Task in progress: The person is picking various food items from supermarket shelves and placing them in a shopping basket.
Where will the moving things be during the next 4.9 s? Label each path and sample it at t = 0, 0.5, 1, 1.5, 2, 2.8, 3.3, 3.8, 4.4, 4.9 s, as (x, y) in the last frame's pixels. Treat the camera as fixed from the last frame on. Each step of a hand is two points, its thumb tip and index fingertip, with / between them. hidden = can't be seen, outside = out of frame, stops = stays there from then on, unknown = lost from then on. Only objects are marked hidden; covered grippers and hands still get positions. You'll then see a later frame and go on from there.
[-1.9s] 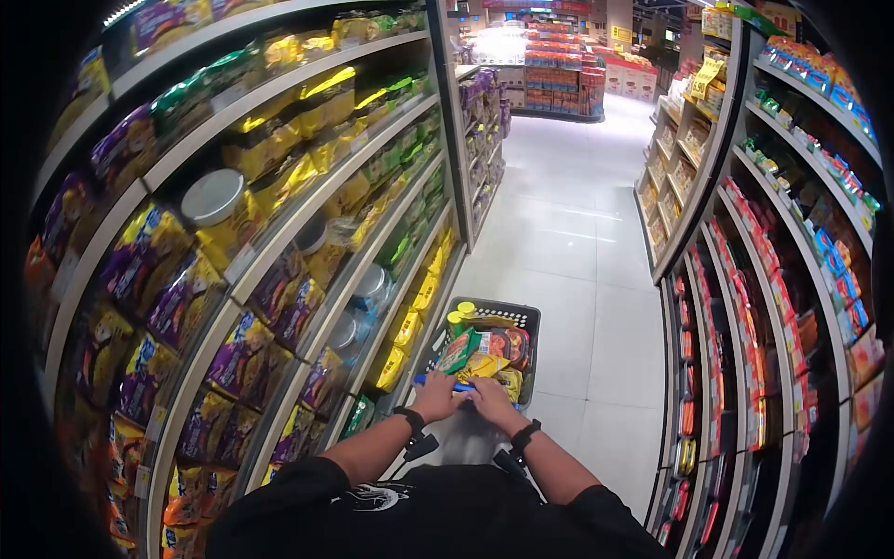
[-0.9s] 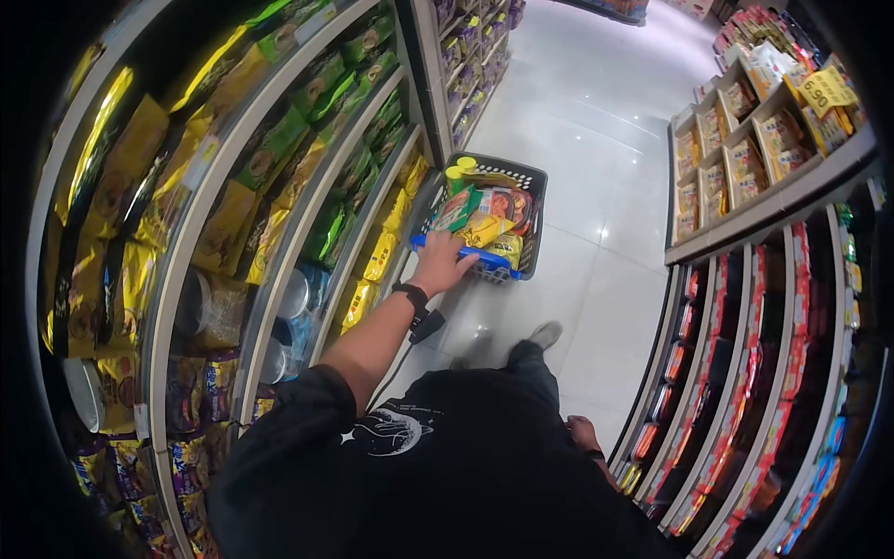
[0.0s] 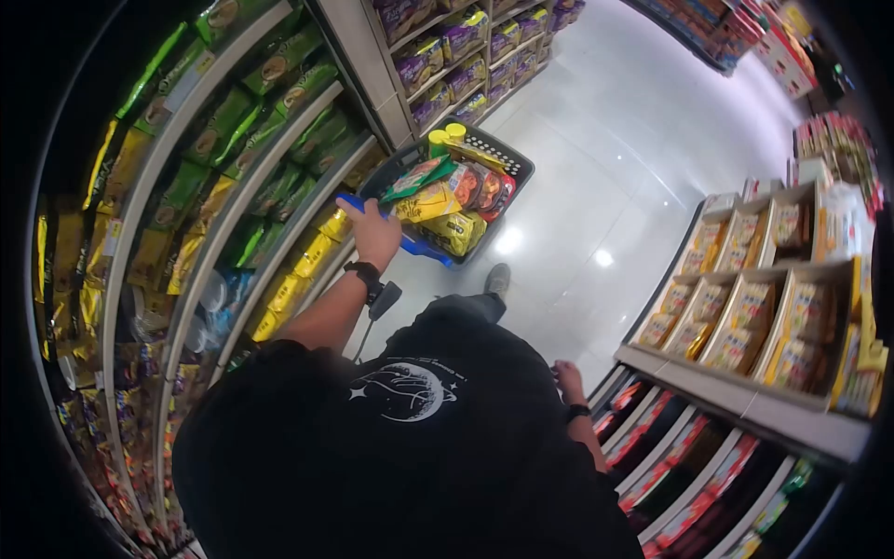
black shopping basket with blue handle: (447, 196) (487, 131) (524, 102) (531, 82) (532, 73) (509, 103) stops
left hand: (390, 217)/(373, 198) (450, 137)/(438, 123) (501, 98)/(472, 83) (504, 74)/(492, 72) (515, 71)/(510, 72) (556, 116)/(556, 122) (558, 122)/(558, 126) (553, 129)/(554, 132) (561, 51)/(560, 61) outside
right hand: (557, 361)/(555, 361) (628, 262)/(624, 266) (665, 192)/(663, 193) (637, 80)/(640, 83) outside outside outside outside outside outside

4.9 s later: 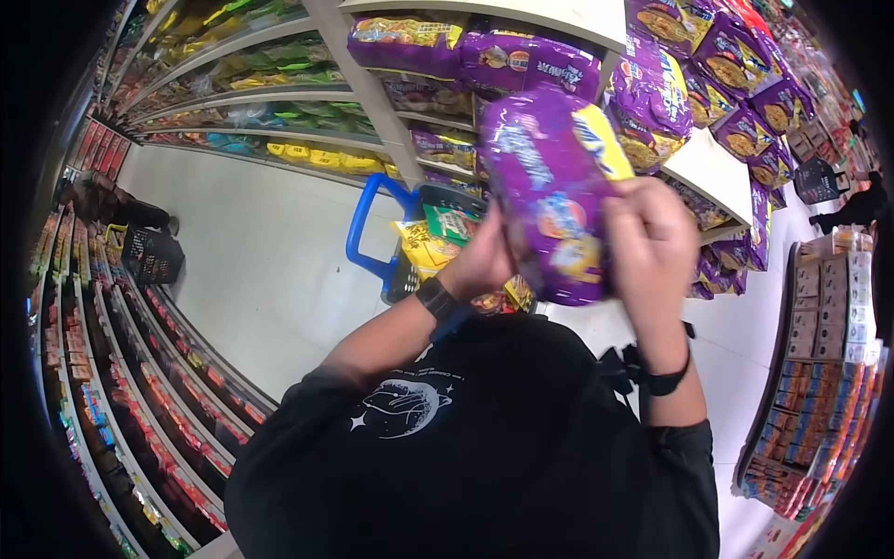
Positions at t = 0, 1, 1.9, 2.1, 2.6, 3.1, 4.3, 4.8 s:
purple instant noodle multipack: (556, 193) (475, 220) (506, 214) (527, 225) (494, 233) (481, 244) (476, 280) (489, 272)
left hand: (500, 195)/(543, 197) (452, 199)/(487, 193) (463, 199)/(484, 201) (490, 198)/(471, 181) (514, 248)/(484, 237) (454, 233)/(456, 234) (451, 272)/(445, 271) (474, 271)/(470, 273)
right hand: (616, 209)/(621, 215) (553, 207)/(564, 180) (558, 201)/(522, 204) (558, 216)/(527, 218) (566, 204)/(541, 199) (552, 226)/(546, 213) (604, 372)/(601, 374) (585, 372)/(582, 369)

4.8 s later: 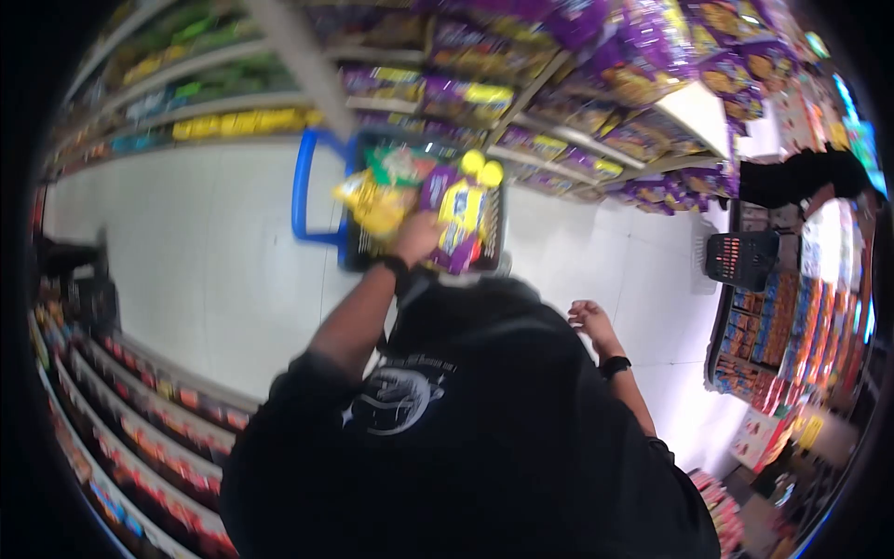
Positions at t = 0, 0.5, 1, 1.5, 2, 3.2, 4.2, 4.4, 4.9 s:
purple instant noodle multipack: (454, 217) (570, 207) (722, 212) (722, 101) (694, 78) (700, 95) (700, 95) (700, 95) hidden
left hand: (446, 222)/(440, 225) (561, 204)/(546, 207) (778, 208)/(760, 205) (752, 90)/(739, 92) (567, 219)/(556, 207) (406, 382)/(404, 379) (385, 437)/(385, 440) (365, 437)/(369, 439) (339, 413)/(341, 414)
right hand: (578, 309)/(574, 306) (583, 265)/(572, 266) (713, 238)/(691, 220) (723, 175)/(714, 158) (700, 138)/(700, 129) (566, 293)/(564, 293) (445, 257)/(451, 262) (408, 232)/(411, 240) (401, 227)/(402, 230)

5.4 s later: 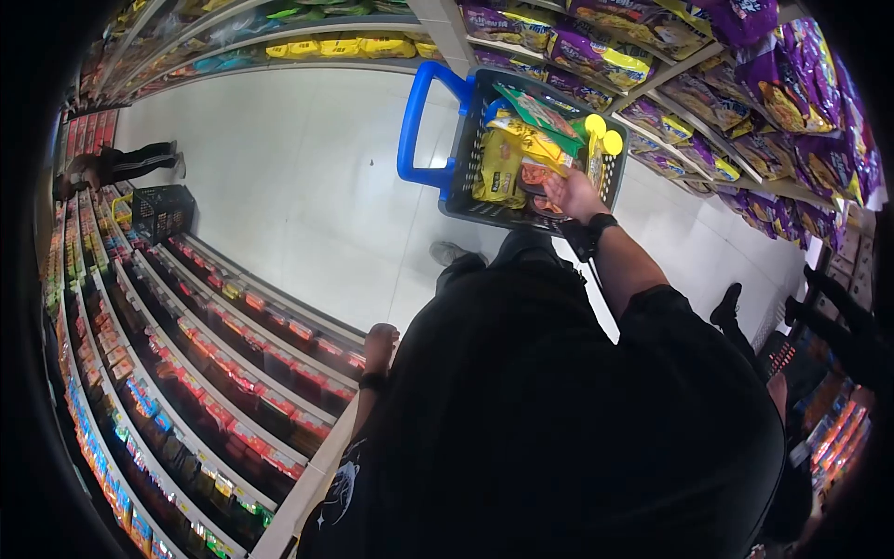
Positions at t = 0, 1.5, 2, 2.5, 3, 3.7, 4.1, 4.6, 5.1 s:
black shopping basket with blue handle: (528, 154) (447, 135) (398, 136) (385, 124) (351, 120) (337, 120) (339, 115) (340, 112) (329, 111)
yellow and black instant noodle multipack: (501, 170) (501, 170) (501, 170) (501, 170) (501, 170) (501, 170) (501, 170) (381, 151) (394, 151)
red-lidded food tub: (543, 186) hidden hidden hidden hidden (359, 134) (364, 127) hidden hidden
flat yellow snack bag: (532, 143) (532, 143) (532, 143) (532, 143) (532, 143) (285, 110) (278, 97) stops
left hand: (390, 331)/(395, 331) (263, 286)/(264, 287) (238, 243)/(242, 244) (216, 235)/(218, 238) (204, 155)/(210, 145) (231, 131)/(230, 120) stops
right hand: (561, 168)/(553, 170) (308, 128)/(327, 136) (300, 127)/(303, 133) (299, 141)/(308, 143) (260, 169)/(269, 158) (322, 138)/(324, 124) (330, 122)/(344, 112) (323, 150)/(336, 149) (320, 144)/(326, 146)

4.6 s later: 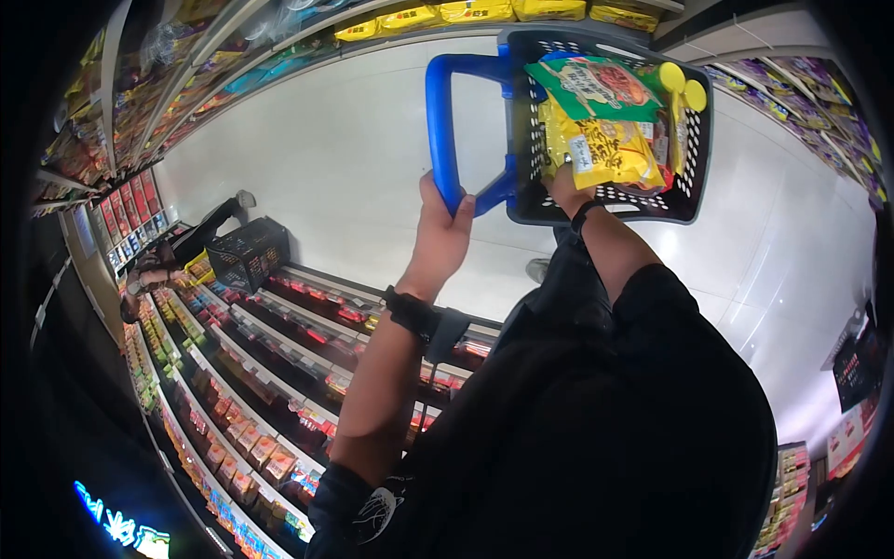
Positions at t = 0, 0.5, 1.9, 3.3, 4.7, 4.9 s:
black shopping basket with blue handle: (598, 129) (498, 180) (457, 320) hidden hidden hidden
yellow and black instant noodle multipack: (557, 140) (559, 150) (566, 181) (191, 278) (140, 209) (143, 200)
left hand: (470, 198)/(453, 180) (459, 202)/(440, 177) (453, 221)/(441, 195) (188, 291)/(187, 275) (141, 225)/(144, 216) (143, 218)/(145, 208)
right hand: (548, 174)/(565, 170) (575, 179)/(579, 180) (603, 195)/(606, 200) (157, 267)/(173, 255) (131, 204)/(139, 200) (141, 194)/(145, 189)

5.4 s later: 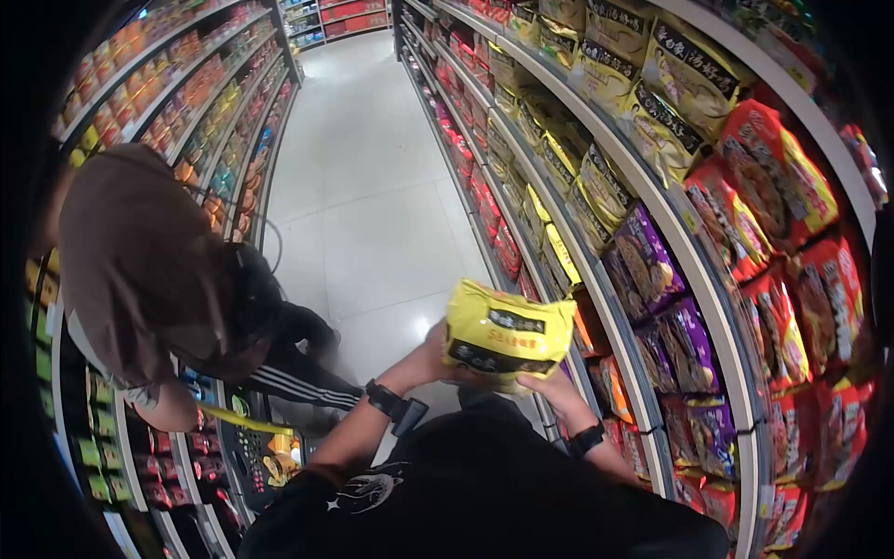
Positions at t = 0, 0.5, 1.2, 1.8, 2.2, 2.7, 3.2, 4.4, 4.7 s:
yellow and black instant noodle multipack: (508, 333) (477, 172) (504, 111) (550, 139) (553, 129) (556, 123) (559, 130) hidden hidden
left hand: (478, 377)/(476, 310) (460, 189)/(453, 176) (470, 113)/(483, 99) (527, 127)/(545, 110) (530, 119)/(539, 115) (536, 119)/(541, 120) (547, 121)/(545, 127) (488, 242)/(487, 239) (530, 316)/(526, 309)
right hand: (519, 379)/(521, 354) (499, 193)/(501, 184) (498, 134)/(515, 132) (552, 161)/(564, 157) (553, 142)/(570, 143) (572, 132)/(573, 146) (579, 139)/(578, 149) (411, 373)/(405, 370) (426, 443)/(425, 440)

